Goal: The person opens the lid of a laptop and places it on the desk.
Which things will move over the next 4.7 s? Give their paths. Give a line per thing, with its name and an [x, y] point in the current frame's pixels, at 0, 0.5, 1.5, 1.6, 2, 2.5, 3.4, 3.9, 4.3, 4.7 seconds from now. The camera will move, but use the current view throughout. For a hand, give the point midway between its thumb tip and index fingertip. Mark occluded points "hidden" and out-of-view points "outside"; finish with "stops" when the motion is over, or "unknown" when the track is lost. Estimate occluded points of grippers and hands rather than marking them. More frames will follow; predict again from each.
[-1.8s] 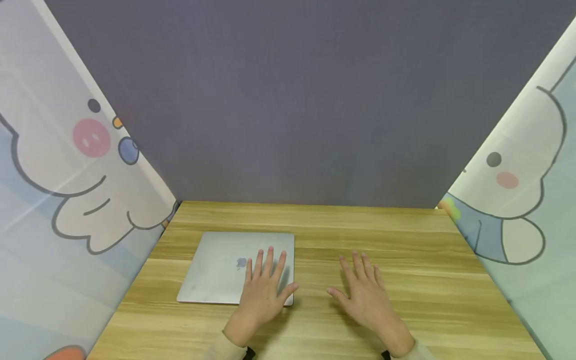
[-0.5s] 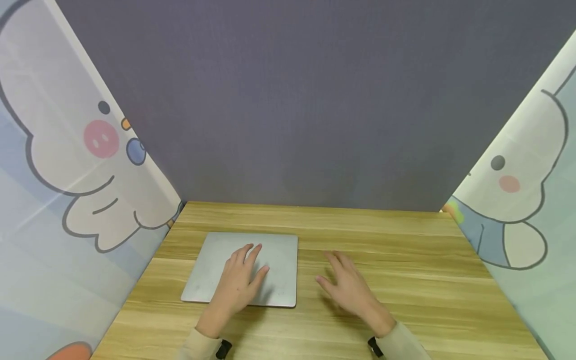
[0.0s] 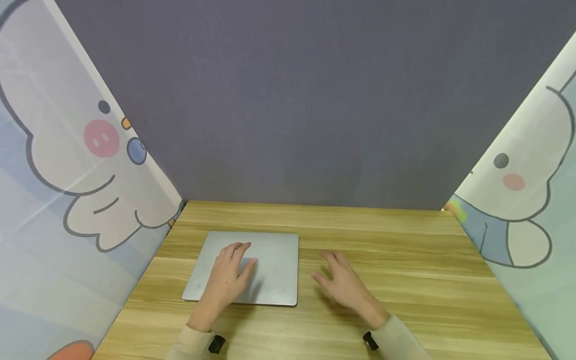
left hand: [249, 257] [238, 253] [216, 253] [213, 254] [203, 255] [200, 259] [200, 260] [199, 259] [198, 260] [195, 264]
right hand: [317, 267] [311, 264] [299, 264] [299, 264] [294, 264] [291, 267] [289, 267] [289, 270] stops

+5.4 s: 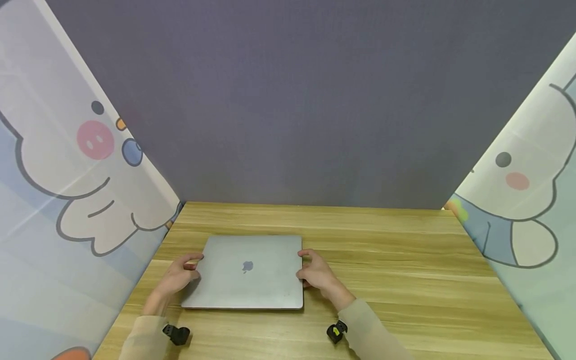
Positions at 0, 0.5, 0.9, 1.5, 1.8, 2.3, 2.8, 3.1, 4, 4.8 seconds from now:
silver laptop: [248, 270] [257, 268] [266, 269] [281, 268] [287, 269] [297, 270] [306, 270] [311, 271] [319, 272] [319, 273]
left hand: [194, 271] [203, 268] [212, 269] [227, 269] [233, 269] [244, 269] [254, 270] [260, 270] [269, 272] [268, 274]
right hand: [297, 271] [306, 269] [316, 268] [331, 268] [338, 269] [349, 268] [358, 269] [362, 271] [370, 272] [370, 274]

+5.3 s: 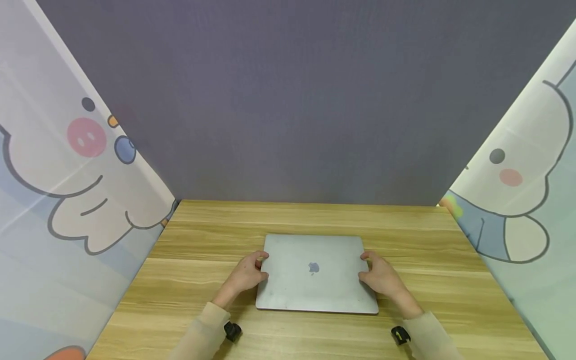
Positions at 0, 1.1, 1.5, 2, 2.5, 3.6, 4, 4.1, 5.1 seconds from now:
left hand: [265, 272] [263, 276] [265, 281] [265, 289] [265, 294] unknown
right hand: [365, 272] [361, 279] [347, 285] [333, 295] [325, 304] [326, 310] stops

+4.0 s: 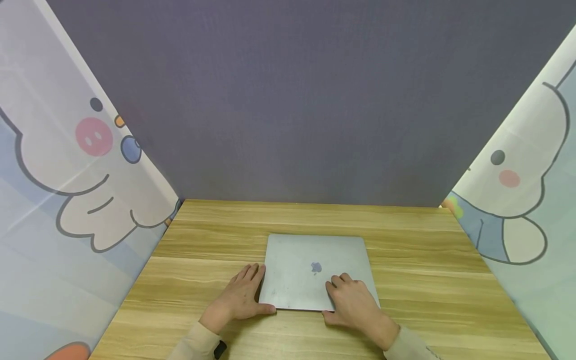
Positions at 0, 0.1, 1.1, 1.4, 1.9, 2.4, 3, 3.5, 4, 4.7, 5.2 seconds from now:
right hand: [329, 310] [329, 310] [331, 311] [331, 310] [332, 310] [332, 308] [333, 305] [334, 303] [333, 303] [332, 291] [335, 277]

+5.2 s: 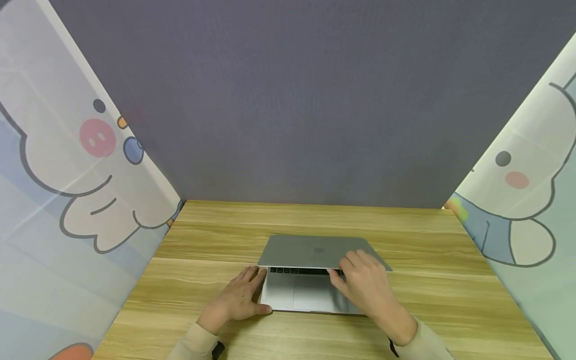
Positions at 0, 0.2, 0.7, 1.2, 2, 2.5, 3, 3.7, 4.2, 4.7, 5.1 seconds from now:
silver laptop: [320, 269] [321, 269] [322, 270] [322, 270] [322, 269] [322, 265] [321, 262] [322, 259] stops
right hand: [339, 276] [340, 270] [340, 260] [340, 248] [340, 239] [339, 229] [337, 219] [336, 212] [336, 207] [335, 204] [335, 201]

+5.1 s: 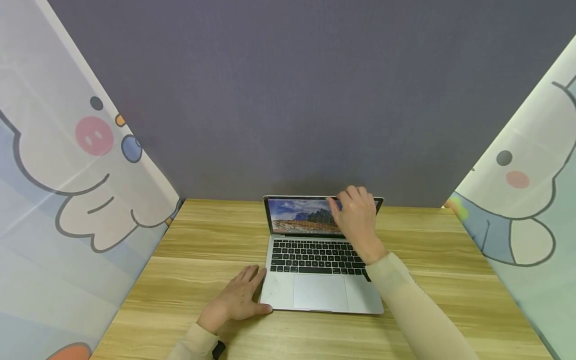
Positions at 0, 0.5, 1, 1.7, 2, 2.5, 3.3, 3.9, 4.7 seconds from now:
right hand: [334, 199] [333, 196] [333, 193] [332, 188] [331, 187] [331, 183] [331, 188] [327, 194] [328, 195]

